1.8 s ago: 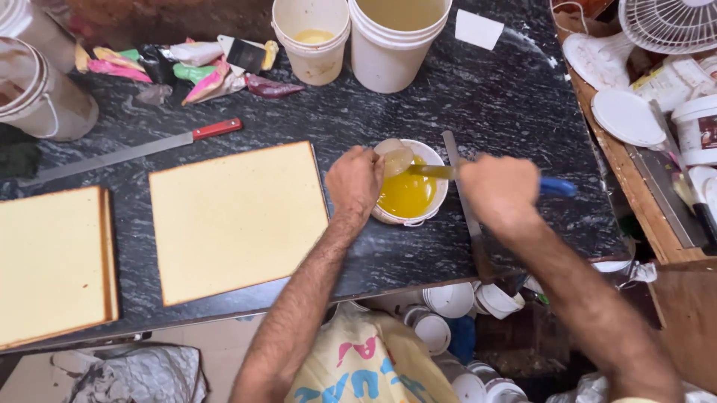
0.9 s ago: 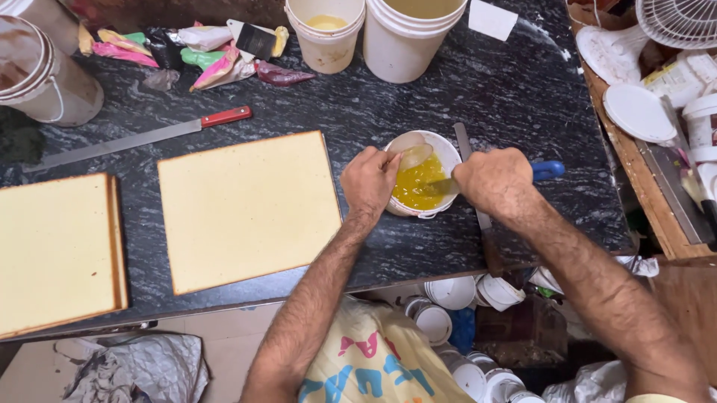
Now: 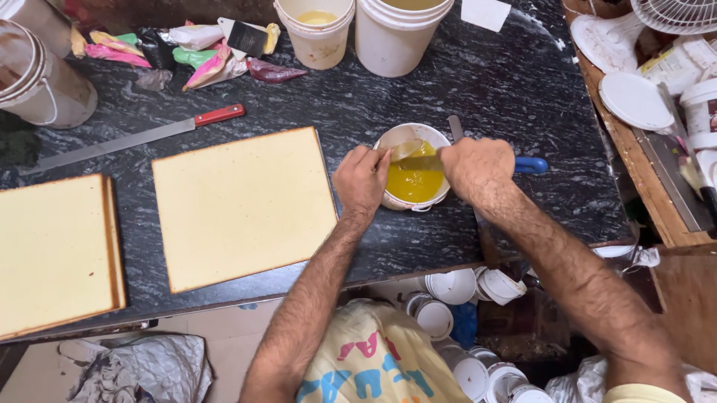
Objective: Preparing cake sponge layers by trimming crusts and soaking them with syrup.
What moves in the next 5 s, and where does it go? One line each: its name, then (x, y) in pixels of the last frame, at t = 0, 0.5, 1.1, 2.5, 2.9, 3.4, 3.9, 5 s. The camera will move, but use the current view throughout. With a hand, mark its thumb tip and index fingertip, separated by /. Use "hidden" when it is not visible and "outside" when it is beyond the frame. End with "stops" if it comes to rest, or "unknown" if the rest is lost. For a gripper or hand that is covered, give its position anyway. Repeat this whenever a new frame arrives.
small clear plastic cup: (402, 146) (401, 146) (398, 150) (406, 145) (401, 148) (400, 146) (414, 163) (409, 160)
blue-handled palette knife: (470, 163) (471, 172) (467, 173) (473, 220) (516, 283) (481, 256) (453, 218) (453, 218)
left hand: (390, 152)/(383, 156) (388, 153)/(382, 155) (387, 155)/(382, 155) (388, 156)/(382, 157) (384, 156)/(378, 158) (383, 151)/(377, 154) (406, 162)/(397, 163) (176, 260)/(151, 238)
right hand: (457, 172)/(452, 167) (456, 179)/(456, 174) (455, 177)/(453, 173) (489, 252)/(475, 214) (528, 317)/(512, 273) (481, 271)/(477, 257) (430, 165)/(427, 150) (430, 162)/(425, 148)

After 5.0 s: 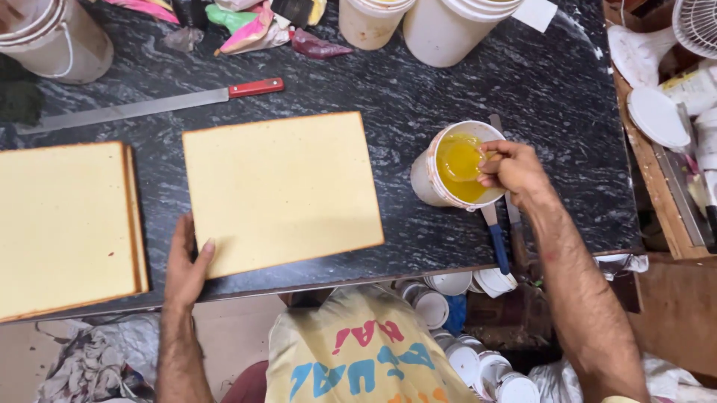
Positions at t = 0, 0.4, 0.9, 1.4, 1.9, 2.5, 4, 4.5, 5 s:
small clear plastic cup: (463, 159) (446, 163) (275, 186) (228, 187) (225, 156) (211, 94) (376, 67) (354, 73) (234, 68)
single rectangular sponge cake layer: (282, 193) (292, 181) (285, 171) stops
left hand: (213, 242)/(183, 216) (230, 230)/(197, 203) (251, 246)/(194, 205) (249, 236)/(196, 196) (246, 217)/(198, 179) (243, 170)/(195, 133) (373, 166)/(331, 114) (338, 167)/(304, 122) (253, 146)/(186, 119)
right hand: (486, 164)/(480, 148) (467, 166)/(462, 146) (295, 181)/(290, 164) (243, 180)/(240, 164) (238, 150)/(237, 133) (223, 87)/(224, 74) (391, 64)/(393, 53) (368, 71)/(369, 59) (252, 64)/(252, 50)

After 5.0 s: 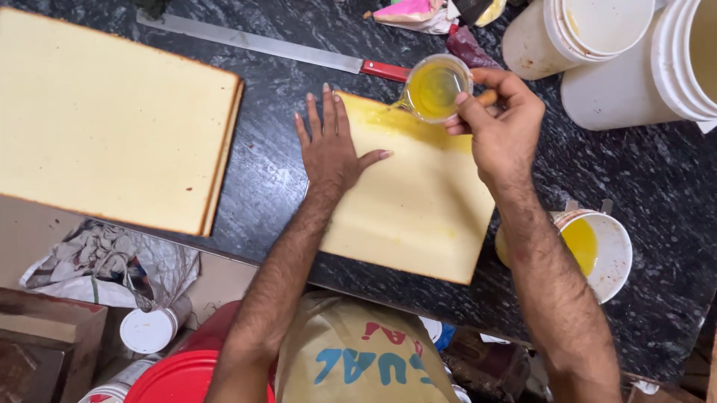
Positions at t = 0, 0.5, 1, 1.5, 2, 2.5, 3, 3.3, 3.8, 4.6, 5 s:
small clear plastic cup: (438, 88) (505, 124) (566, 164) (455, 117) (474, 129) (553, 187) (420, 159) (469, 183) (614, 282) (584, 266) (604, 271)
left hand: (389, 155)/(333, 95) (432, 190)/(397, 114) (475, 263)/(475, 184) (393, 173)/(339, 110) (409, 185)/(357, 111) (480, 277)/(475, 193) (385, 208)/(333, 139) (405, 228)/(361, 157) (443, 307)/(439, 225) (440, 310)/(442, 236) (433, 301)/(434, 230)
right hand: (462, 96)/(470, 78) (529, 130)/(538, 118) (591, 171)/(597, 162) (480, 120)/(485, 109) (499, 133)/(507, 122) (569, 192)/(578, 185) (437, 178)/(439, 178) (486, 199)/(495, 205) (623, 293)/(636, 276) (611, 289)/(610, 263) (628, 289)/(631, 264)

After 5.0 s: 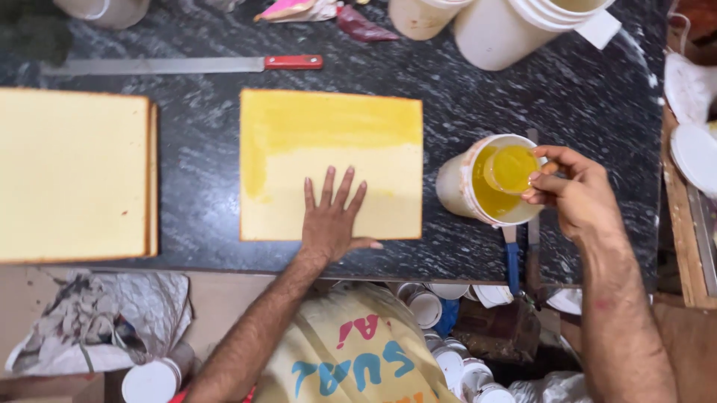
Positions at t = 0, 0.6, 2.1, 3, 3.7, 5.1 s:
small clear plastic cup: (511, 170) (319, 108) (406, 125) (411, 138) (388, 149) (420, 168)
left hand: (378, 248)/(361, 181) (293, 172)/(234, 122) (358, 204)/(313, 141) (368, 208)/(319, 143) (349, 216)/(303, 155) (376, 250)/(353, 182)
right hand: (533, 178)/(530, 155) (340, 105)/(338, 89) (424, 123)/(424, 108) (429, 137)/(430, 125) (408, 147)/(409, 134) (437, 169)/(439, 159)

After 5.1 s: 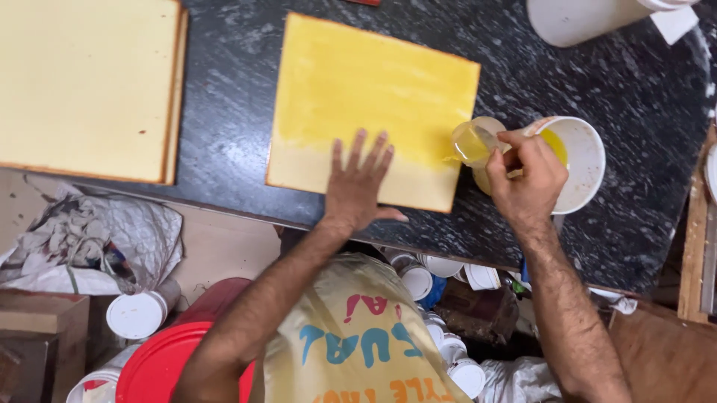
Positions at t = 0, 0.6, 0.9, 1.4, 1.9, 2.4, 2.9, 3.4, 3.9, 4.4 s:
small clear plastic cup: (477, 142) (327, 111) (411, 152) (499, 133) (619, 159) (553, 185) (560, 181) (572, 175) (344, 150) (264, 117)
left hand: (403, 222)/(390, 147) (329, 173)/(269, 106) (375, 198)/(325, 129) (412, 231)/(406, 172) (409, 230)/(400, 171) (441, 248)/(416, 188) (442, 247)/(417, 184) (399, 239)/(376, 185) (275, 181)/(213, 128) (283, 184)/(221, 113)
right hand: (496, 147)/(502, 136) (351, 123)/(353, 115) (427, 164)/(431, 167) (499, 159)/(506, 160) (633, 166)/(651, 153) (555, 194)/(538, 176) (582, 192)/(577, 168) (591, 187)/(596, 160) (365, 149)/(361, 124) (282, 112)/(280, 90)

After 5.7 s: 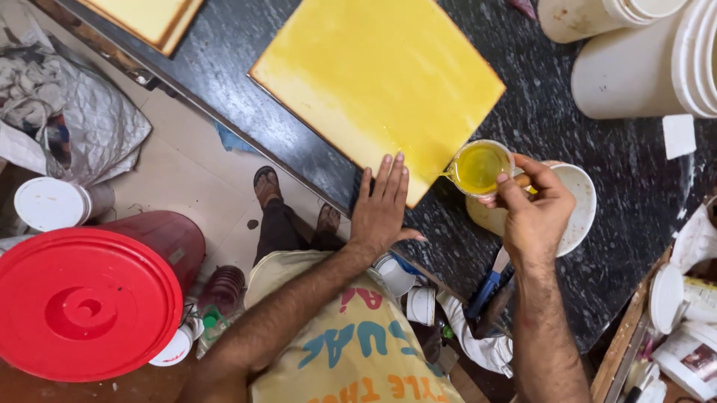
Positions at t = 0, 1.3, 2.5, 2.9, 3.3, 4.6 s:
small clear plastic cup: (482, 169) (422, 106) (376, 112) (324, 60) (397, 119) (380, 102)
left hand: (422, 240)/(400, 166) (382, 172)/(324, 95) (381, 157)/(291, 126) (335, 111)/(232, 82) (386, 156)/(296, 125) (391, 154)/(304, 125)
right hand: (501, 174)/(506, 157) (444, 108)/(450, 88) (398, 114)/(406, 92) (350, 64)/(355, 38) (421, 123)/(429, 103) (403, 112)/(411, 101)

